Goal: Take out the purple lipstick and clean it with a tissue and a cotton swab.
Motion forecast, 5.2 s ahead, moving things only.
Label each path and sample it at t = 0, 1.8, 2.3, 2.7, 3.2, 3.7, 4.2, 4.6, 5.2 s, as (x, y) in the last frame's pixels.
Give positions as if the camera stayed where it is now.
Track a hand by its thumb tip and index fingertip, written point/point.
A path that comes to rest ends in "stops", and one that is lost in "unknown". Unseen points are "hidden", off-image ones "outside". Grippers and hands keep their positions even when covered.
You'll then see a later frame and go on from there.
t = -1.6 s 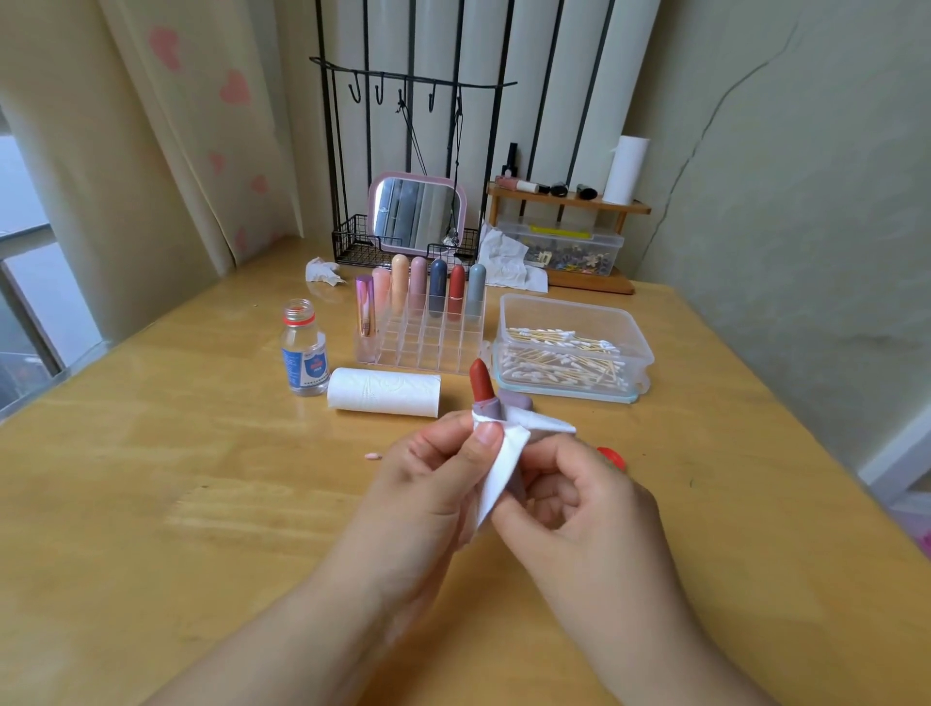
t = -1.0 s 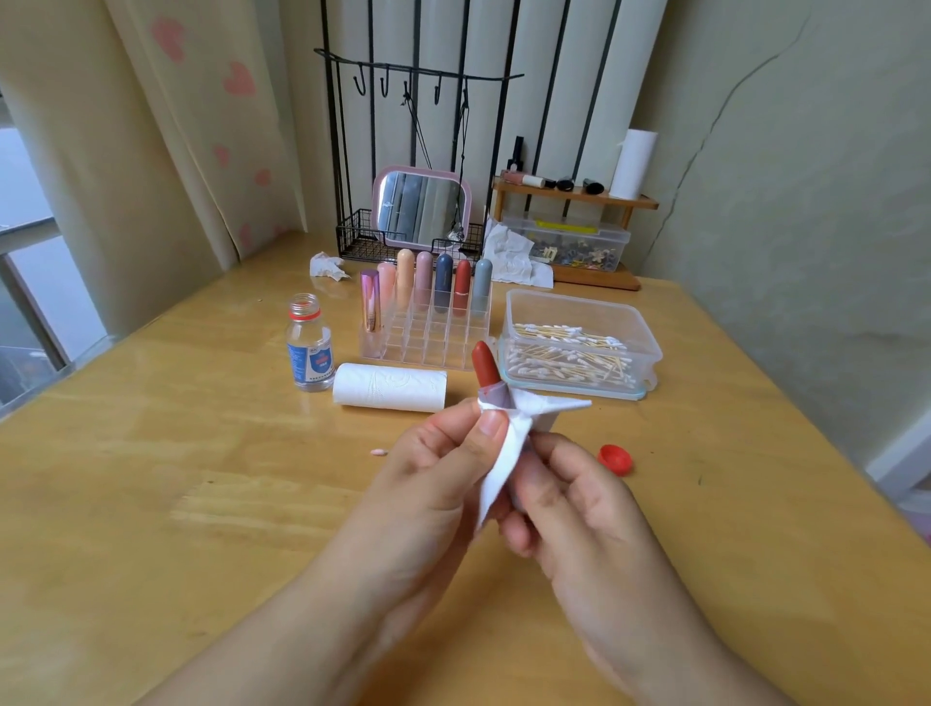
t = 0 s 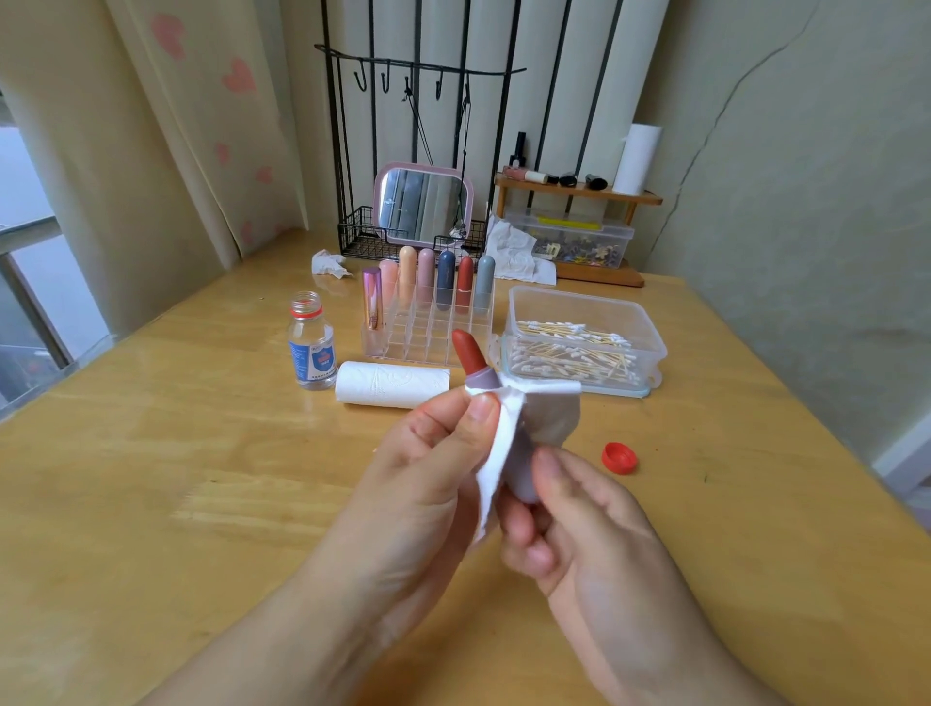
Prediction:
purple lipstick with red tip: (500, 422) (507, 437) (516, 438) (517, 440) (514, 440) (513, 434) (552, 400) (554, 402) (548, 409)
white tissue sheet: (509, 426) (500, 419) (517, 426) (521, 429) (519, 427) (523, 429) (513, 436) (485, 466) (528, 473)
left hand: (511, 407)/(558, 426) (505, 405)/(542, 427) (512, 412)/(545, 427) (522, 418)/(549, 425) (515, 414)/(542, 421) (508, 418)/(535, 420) (527, 412)/(563, 408) (497, 405)/(470, 409) (544, 445)/(531, 439)
right hand: (512, 460)/(507, 494) (538, 435)/(506, 504) (557, 437)/(543, 524) unknown

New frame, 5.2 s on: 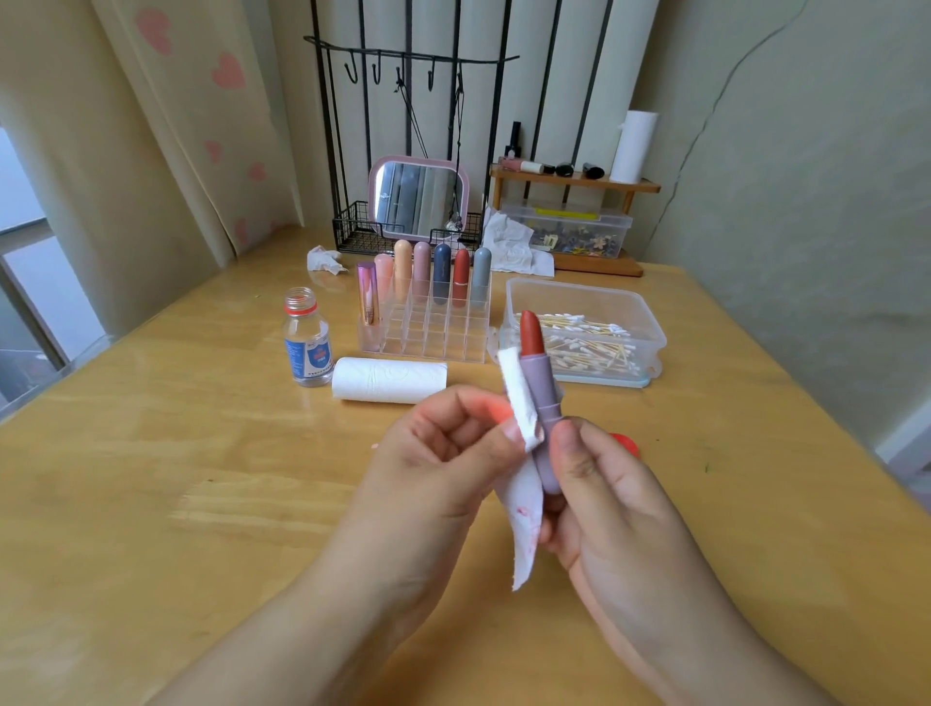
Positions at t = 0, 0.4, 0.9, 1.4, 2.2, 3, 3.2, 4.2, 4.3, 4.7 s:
purple lipstick with red tip: (544, 400) (576, 396) (626, 394) (485, 382) (362, 375) (399, 385) stops
white tissue sheet: (522, 466) (467, 460) (518, 493) (518, 493) (486, 478) (520, 467) (520, 467) (529, 471) (543, 452) (523, 457)
purple lipstick cap: hidden (526, 389) (526, 389) (526, 389) hidden (518, 382) (504, 376) (485, 428) (483, 427) (485, 440)
left hand: (540, 437)/(527, 431) (454, 403)/(451, 415) (511, 396)/(525, 389) (489, 405)/(508, 409) (392, 403)/(392, 389) (414, 410)/(405, 395) (391, 425)/(379, 397) (493, 447)/(482, 426) (490, 445)/(482, 425) (503, 452)/(506, 429)
right hand: (558, 431)/(497, 455) (579, 413)/(540, 444) (593, 402)/(566, 422) (481, 441)/(469, 425) (453, 407)/(454, 400) (522, 382)/(523, 373) (504, 391)/(506, 383) (552, 419)/(574, 433) (567, 389)/(580, 402) (514, 437)/(496, 434)

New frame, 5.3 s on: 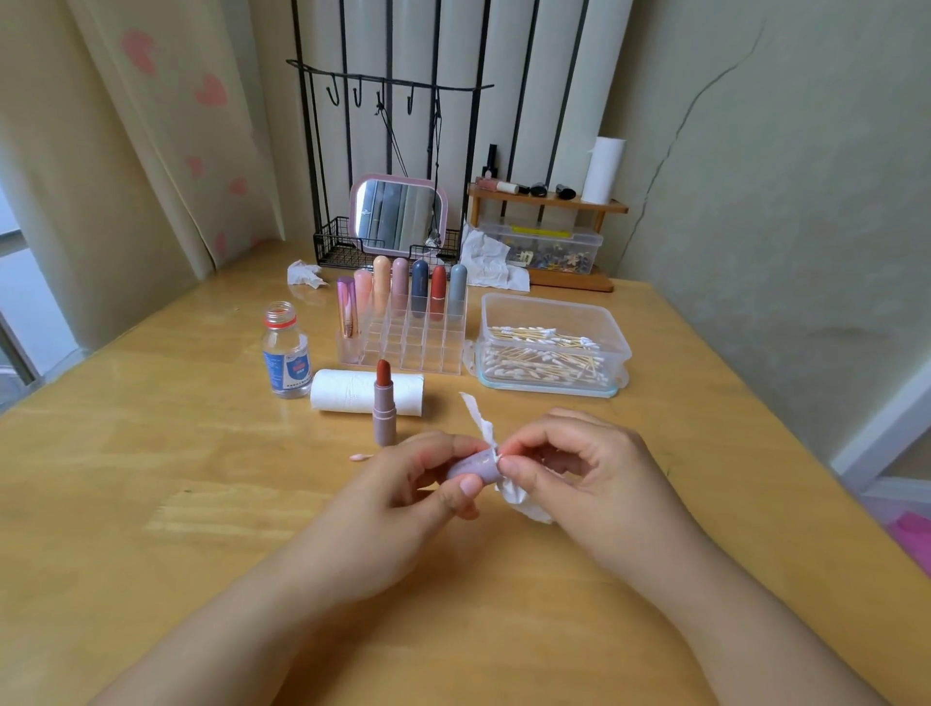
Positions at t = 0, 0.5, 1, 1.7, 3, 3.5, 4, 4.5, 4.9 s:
white tissue sheet: (511, 485) (506, 510) (501, 491) (508, 503) (522, 500) (463, 459) (463, 428) (406, 436) (435, 440)
purple lipstick cap: (474, 469) (464, 447) (459, 443) (469, 440) (448, 438) (388, 411) (315, 371) (319, 383) (315, 392)
left hand: (483, 479)/(501, 457) (475, 467)/(488, 421) (468, 450)/(447, 440) (464, 461)/(450, 437) (459, 441)/(462, 424) (408, 411)/(409, 397) (337, 362)/(333, 356) (340, 375)/(332, 374) (336, 380)/(325, 387)
right hand: (501, 464)/(489, 470) (470, 473)/(465, 460) (461, 473)/(455, 449) (483, 463)/(474, 457) (497, 451)/(495, 424) (512, 421)/(499, 426) (521, 404)/(480, 381) (426, 465)/(424, 448) (393, 447)/(394, 450)

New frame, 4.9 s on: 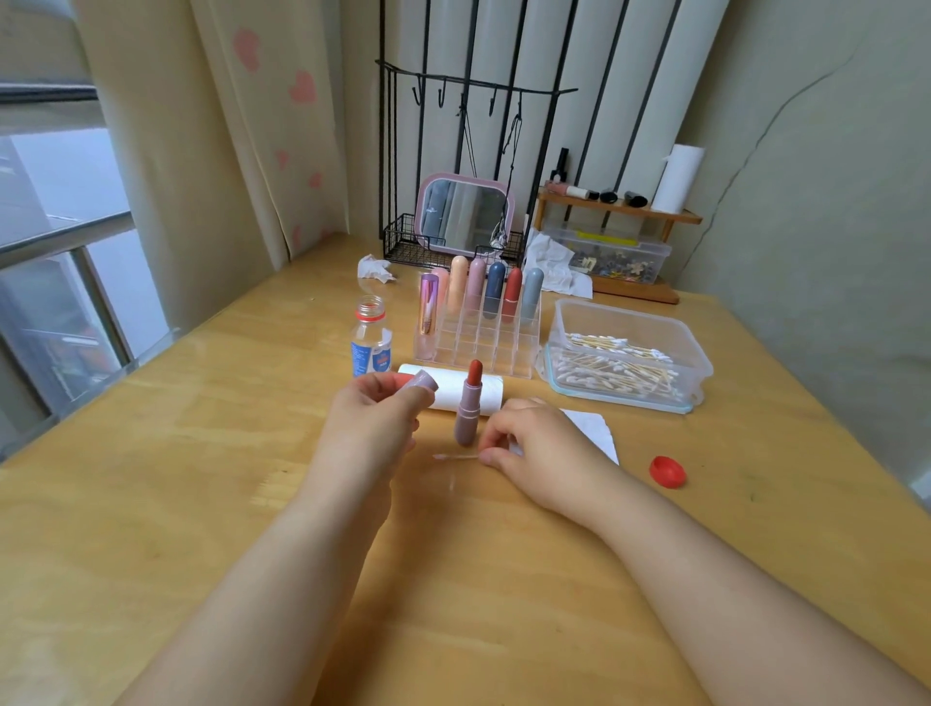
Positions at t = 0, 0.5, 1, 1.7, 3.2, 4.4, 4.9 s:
purple lipstick with red tip: (470, 405) (470, 405) (479, 401) (631, 415) (615, 422) (638, 437) (633, 430)
purple lipstick cap: (419, 387) (441, 448) (453, 452) (484, 461) stops
cotton swab: (468, 457) (556, 442) (574, 443) (708, 410) (666, 410) (664, 410) (680, 411)
left hand: (431, 376)/(421, 383) (454, 447)/(445, 421) (473, 413)/(470, 411) (602, 444)/(609, 429) (593, 454)/(589, 437) (616, 474)/(594, 453) (610, 468)/(585, 453)
right hand: (475, 446)/(476, 449) (568, 449)/(548, 450) (576, 450)/(569, 455) (709, 417)/(678, 405) (663, 414)/(651, 421) (670, 407)/(649, 415) (672, 408)/(664, 424)

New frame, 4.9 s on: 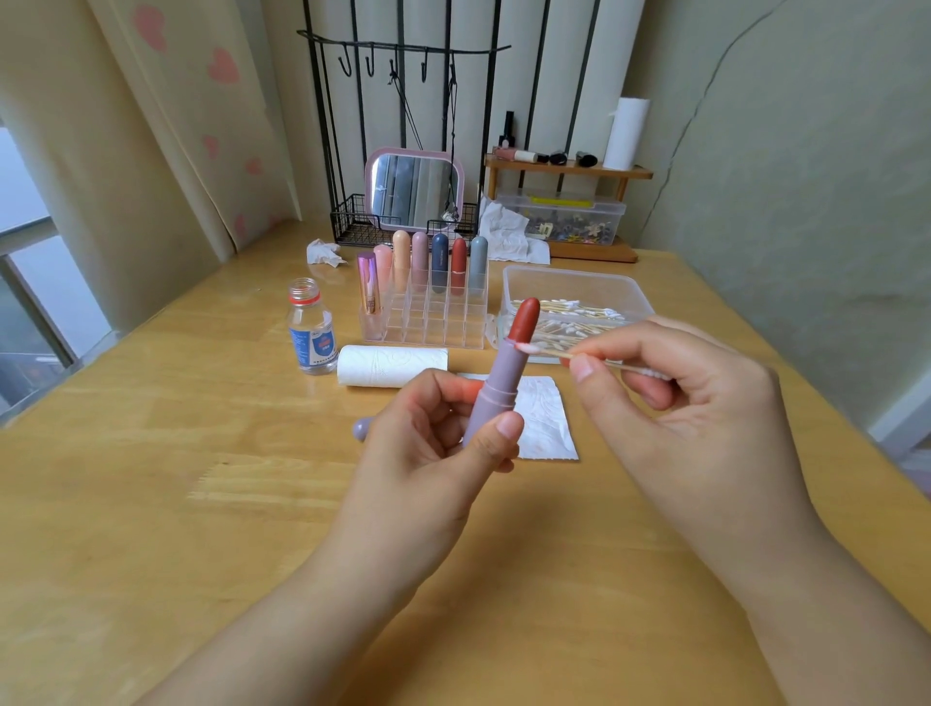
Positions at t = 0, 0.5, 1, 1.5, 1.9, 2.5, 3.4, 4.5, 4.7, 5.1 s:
cotton swab: (592, 361) (600, 355) (600, 350) (590, 357) (585, 362) (574, 368) (589, 360) (582, 360) (594, 358) (619, 350)
left hand: (518, 423)/(499, 411) (518, 420)/(505, 409) (504, 406)/(546, 410) (499, 400)/(524, 408) (494, 400)/(520, 412) (495, 402)/(521, 414) (491, 399)/(518, 411) (495, 401)/(528, 415) (500, 403)/(551, 425) (506, 394)/(565, 422)
right hand: (574, 357)/(568, 374) (589, 349)/(566, 355) (589, 346)/(566, 342) (577, 351)/(559, 354) (578, 357)/(559, 365) (567, 364)/(548, 373) (575, 354)/(562, 368) (571, 359)/(553, 373) (588, 352)/(563, 362) (606, 345)/(581, 358)

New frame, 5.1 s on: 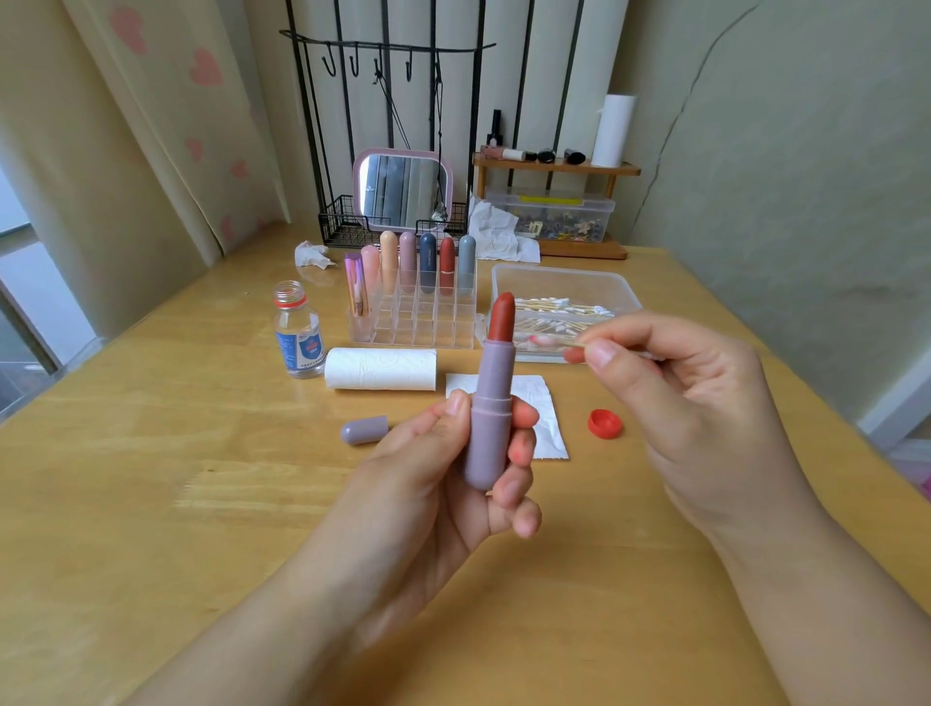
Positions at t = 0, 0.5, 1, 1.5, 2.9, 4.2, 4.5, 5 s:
purple lipstick with red tip: (493, 392) (488, 387) (494, 390) (488, 386) (516, 393) (500, 391) (505, 386) (506, 385)
cotton swab: (599, 348) (575, 361) (557, 384) (558, 372) (589, 380) (573, 394) (570, 406) (571, 394)
left hand: (488, 394)/(548, 422) (492, 408)/(541, 418) (495, 405)/(544, 419) (514, 406)/(516, 417) (546, 452)/(507, 432) (538, 444)/(493, 436) (532, 436)/(507, 419) (502, 421)/(528, 425)
right hand: (587, 343)/(562, 357) (572, 362)/(544, 370) (537, 374)/(534, 395) (535, 370)/(525, 390) (580, 379)/(574, 399) (554, 395)/(561, 415) (559, 403)/(562, 424) (552, 399)/(565, 418)

